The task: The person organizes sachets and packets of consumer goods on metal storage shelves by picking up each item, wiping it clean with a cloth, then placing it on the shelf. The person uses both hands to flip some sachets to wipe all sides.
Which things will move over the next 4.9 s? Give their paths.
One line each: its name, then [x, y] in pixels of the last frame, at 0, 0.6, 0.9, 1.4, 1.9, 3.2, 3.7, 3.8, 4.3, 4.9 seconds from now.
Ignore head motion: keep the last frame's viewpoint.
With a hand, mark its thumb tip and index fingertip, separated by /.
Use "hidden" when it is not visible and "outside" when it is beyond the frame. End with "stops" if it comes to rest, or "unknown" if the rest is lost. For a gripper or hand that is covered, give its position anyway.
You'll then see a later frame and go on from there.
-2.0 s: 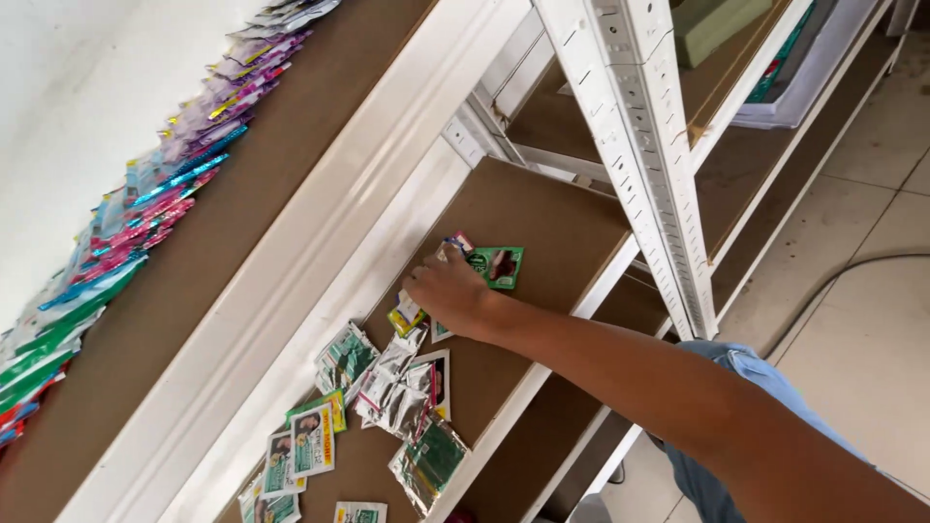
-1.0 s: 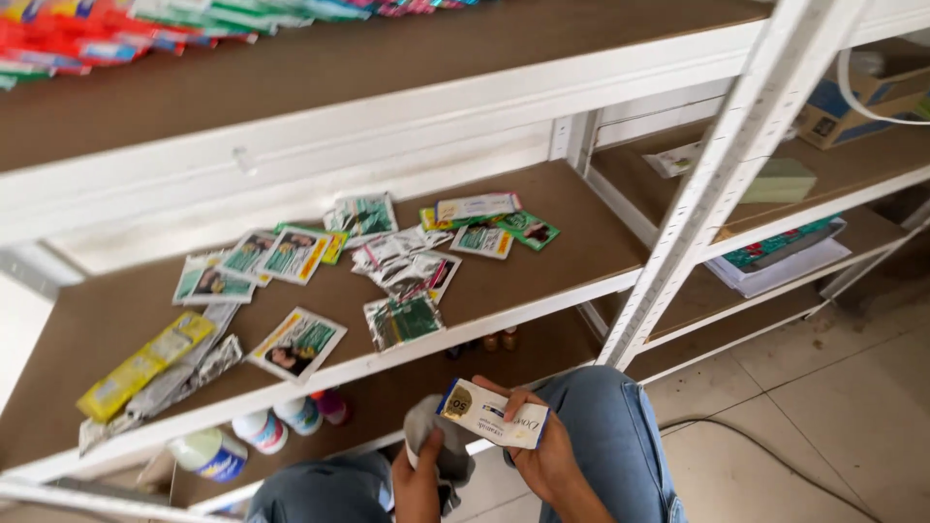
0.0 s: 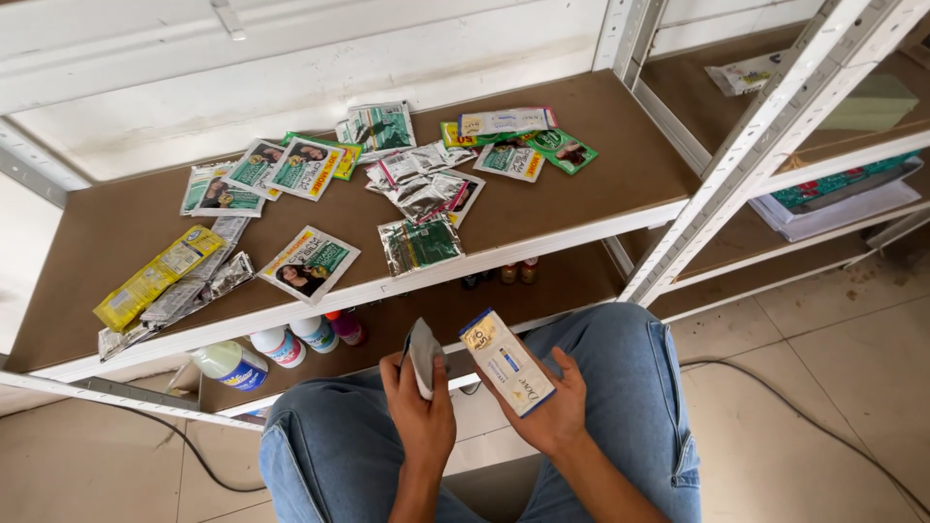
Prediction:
white Dove sachet with silver foil back: [507, 363] [506, 367] [513, 365] [511, 364] [508, 365] [503, 377] [501, 383] [502, 379] [509, 372] [509, 376]
grey cloth with dark trim: [423, 357] [476, 366] [482, 370] [481, 370] [476, 372] [477, 371] [477, 370] [474, 370] [462, 369] [461, 365]
left hand: [442, 359]/[430, 345] [498, 389]/[487, 346] [502, 390]/[491, 354] [498, 389]/[493, 348] [479, 394]/[489, 351] [478, 399]/[491, 356] [477, 399]/[490, 351] [476, 398]/[489, 352] [468, 394]/[474, 347] [468, 393]/[473, 345]
right hand: [554, 347]/[499, 338] [545, 351]/[499, 331] [552, 350]/[505, 327] [552, 353]/[505, 331] [547, 355]/[503, 334] [531, 362]/[492, 341] [522, 366]/[488, 348] [530, 362]/[494, 345] [533, 368]/[500, 342] [531, 380]/[494, 346]

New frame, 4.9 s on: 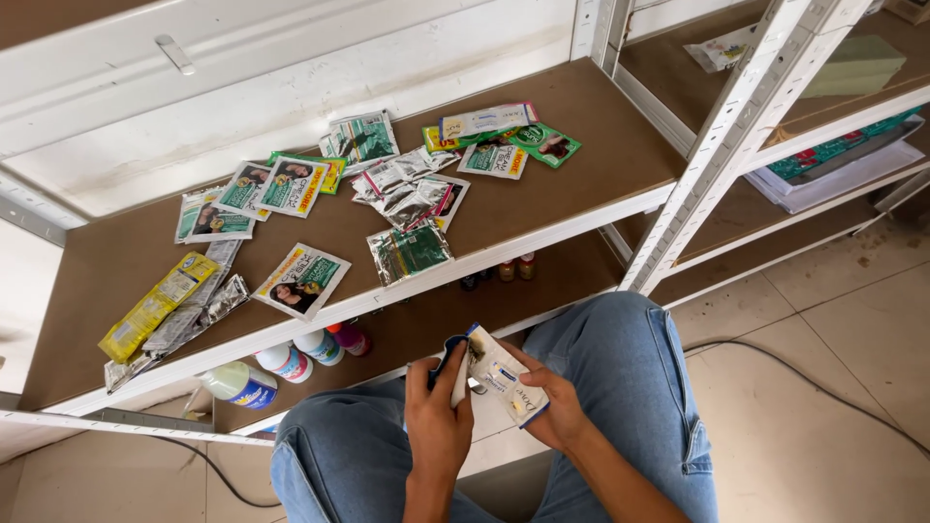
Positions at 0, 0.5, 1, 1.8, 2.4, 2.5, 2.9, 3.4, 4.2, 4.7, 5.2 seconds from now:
white Dove sachet with silver foil back: [504, 375] [500, 381] [500, 381] [502, 373] [499, 363] [507, 358] [511, 354] [519, 350] [528, 349] [523, 351] [517, 356]
grey cloth with dark trim: [455, 368] [469, 372] [470, 372] [493, 384] [503, 386] [513, 390] [522, 397] [518, 404] [499, 389] [505, 396] [479, 373]
left hand: [464, 395]/[465, 347] [469, 395]/[477, 350] [473, 397]/[479, 347] [491, 406]/[499, 354] [501, 412]/[513, 361] [510, 419]/[528, 372] [515, 419]/[540, 380] [501, 423]/[538, 395] [486, 416]/[521, 376] [489, 421]/[525, 376] [479, 405]/[498, 350]
right hand: [526, 377]/[488, 346] [514, 387]/[481, 347] [510, 388]/[483, 347] [545, 343]/[492, 338] [552, 338]/[496, 336] [562, 335]/[504, 330] [572, 333]/[512, 324] [581, 330]/[517, 320] [598, 330]/[523, 316] [590, 329]/[520, 315] [581, 330]/[513, 321]

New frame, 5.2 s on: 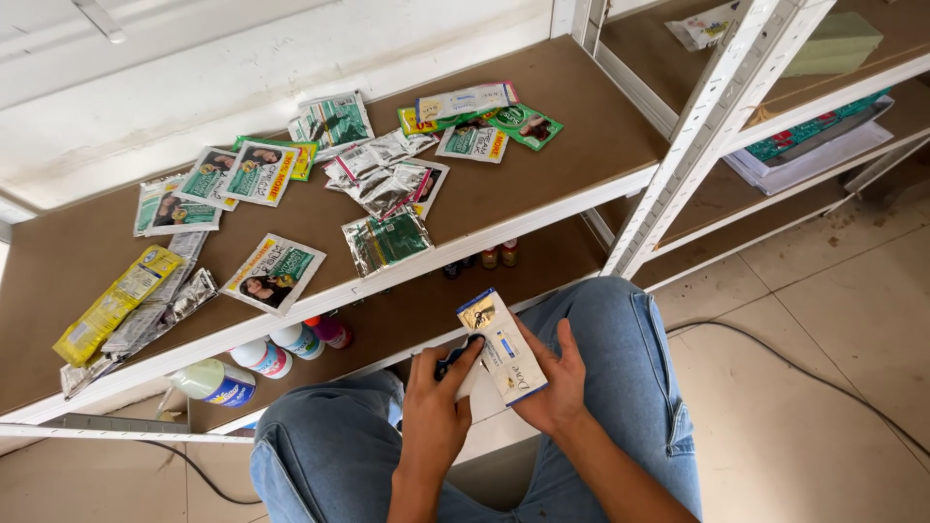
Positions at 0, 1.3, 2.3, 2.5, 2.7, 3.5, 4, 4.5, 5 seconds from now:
white Dove sachet with silver foil back: [501, 347] [488, 364] [489, 364] [486, 377] [488, 364] [487, 363] [484, 359] [492, 356] [484, 357]
grey cloth with dark trim: [464, 366] [464, 363] [455, 368] [467, 369] [458, 371] [472, 375] [478, 377] [472, 383] [494, 389]
left hand: [464, 399]/[482, 342] [464, 396]/[478, 345] [457, 393]/[469, 350] [464, 398]/[478, 350] [461, 395]/[473, 356] [471, 401]/[486, 361] [476, 403]/[494, 363] [472, 402]/[489, 370] [483, 411]/[507, 372]
right hand: [565, 319]/[497, 312] [528, 335]/[479, 331] [531, 332]/[476, 332] [519, 337]/[466, 339] [529, 333]/[475, 335] [526, 333]/[472, 335] [529, 332]/[474, 333] [540, 326]/[482, 325] [540, 331]/[482, 330]

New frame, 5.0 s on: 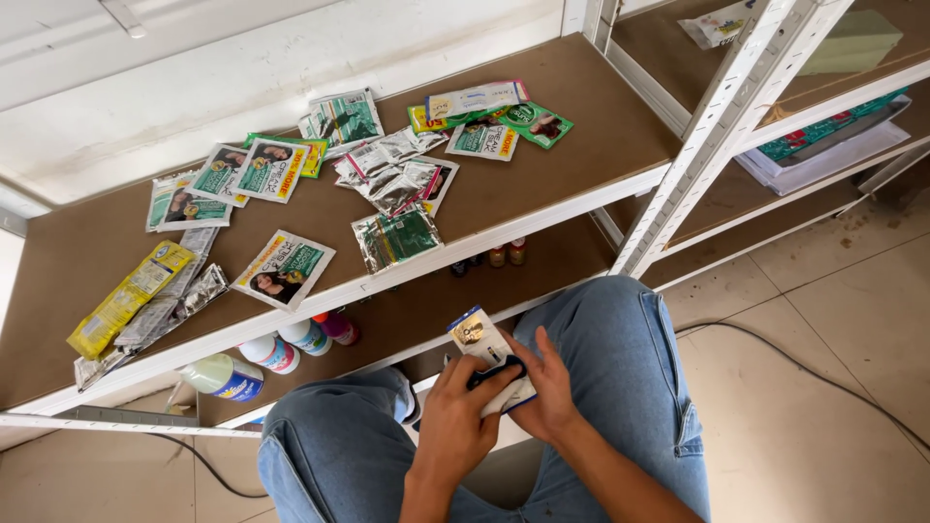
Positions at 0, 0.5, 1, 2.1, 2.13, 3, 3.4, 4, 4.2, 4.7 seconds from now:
white Dove sachet with silver foil back: [490, 353] [501, 348] [498, 346] [508, 341] [507, 343] [489, 362] [492, 373] [484, 362] [469, 367] [441, 372]
grey cloth with dark trim: [500, 385] [489, 387] [502, 388] [492, 382] [487, 377] [445, 352] [475, 356] [442, 371] [441, 389] [431, 424]
left hand: [489, 407]/[513, 368] [487, 403]/[506, 377] [495, 410]/[518, 381] [491, 403]/[509, 366] [487, 400]/[505, 360] [461, 369]/[446, 322] [485, 372]/[480, 325] [456, 352]/[447, 347] [451, 354]/[451, 362] [423, 359]/[440, 366]
right hand: [546, 327]/[488, 326] [558, 320]/[495, 316] [556, 322]/[494, 318] [560, 319]/[502, 313] [558, 320]/[500, 315] [530, 332]/[479, 330] [521, 336]/[472, 346] [492, 349]/[478, 333] [475, 366]/[484, 324] [457, 416]/[436, 356]

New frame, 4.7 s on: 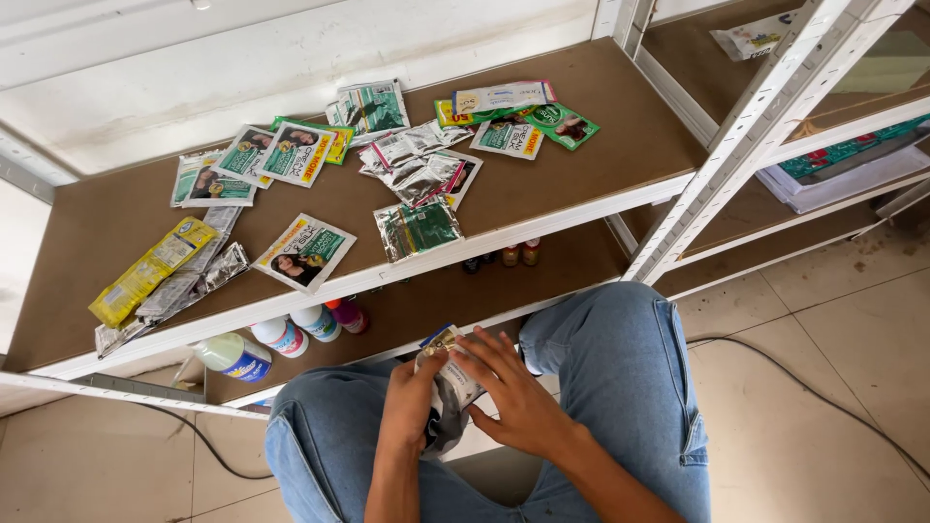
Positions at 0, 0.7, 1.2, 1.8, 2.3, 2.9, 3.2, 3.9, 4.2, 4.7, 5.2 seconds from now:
white Dove sachet with silver foil back: [455, 366] [486, 347] [487, 343] [487, 342] [500, 338] [482, 346] [481, 350] [482, 350] [483, 348] [486, 345] [494, 335]
grey cloth with dark trim: [442, 417] [427, 347] [490, 366] [491, 366] [495, 379] [495, 367] [500, 369] [501, 369] [507, 376] [505, 373] [511, 386]
left hand: [438, 352]/[454, 361] [434, 341]/[430, 338] [485, 391]/[500, 348] [492, 387]/[501, 344] [500, 395]/[508, 359] [495, 386]/[506, 342] [496, 393]/[512, 345] [494, 392]/[509, 352] [492, 398]/[517, 363] [491, 397]/[518, 356] [499, 399]/[524, 368]
right hand: [469, 411]/[452, 350] [500, 361]/[488, 345] [525, 330]/[480, 323] [523, 338]/[483, 320] [536, 332]/[500, 307] [546, 327]/[485, 318] [547, 326]/[480, 324] [551, 326]/[483, 323] [550, 325]/[483, 322] [537, 323]/[489, 317] [541, 322]/[503, 306]

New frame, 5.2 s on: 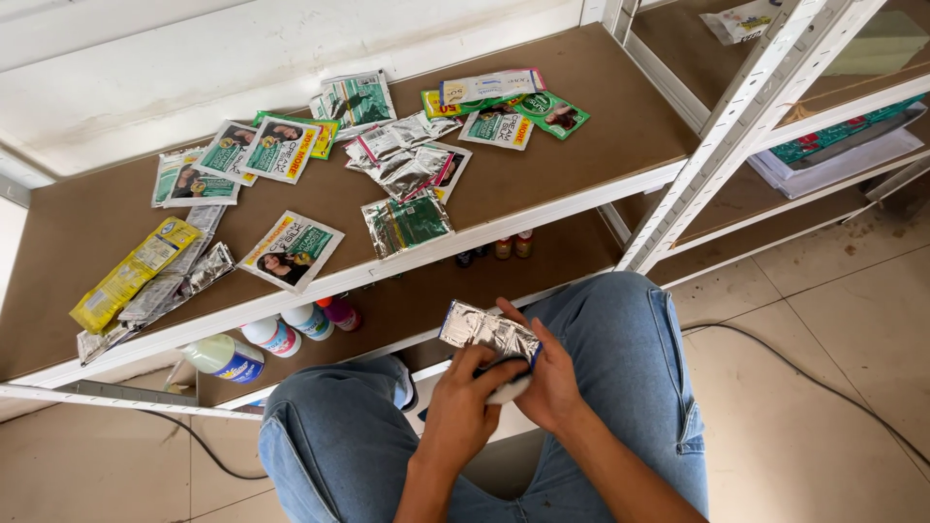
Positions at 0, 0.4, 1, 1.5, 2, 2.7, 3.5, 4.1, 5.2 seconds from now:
grey cloth with dark trim: [509, 384] [509, 385] [511, 390] [510, 379] [498, 366] [494, 367] [478, 360] stops
left hand: [496, 397]/[521, 366] [493, 396]/[519, 365] [495, 403]/[523, 368] [496, 400]/[522, 358] [485, 387]/[503, 341] [485, 381]/[498, 344] [473, 374]/[485, 334] [471, 388]/[493, 342] [468, 388]/[492, 343]
right hand: [537, 318]/[498, 303] [543, 317]/[506, 298] [544, 322]/[511, 296] [536, 324]/[496, 305] [523, 327]/[487, 312] [531, 326]/[492, 313] [523, 332]/[484, 321] [536, 323]/[499, 311] [528, 330]/[494, 312]

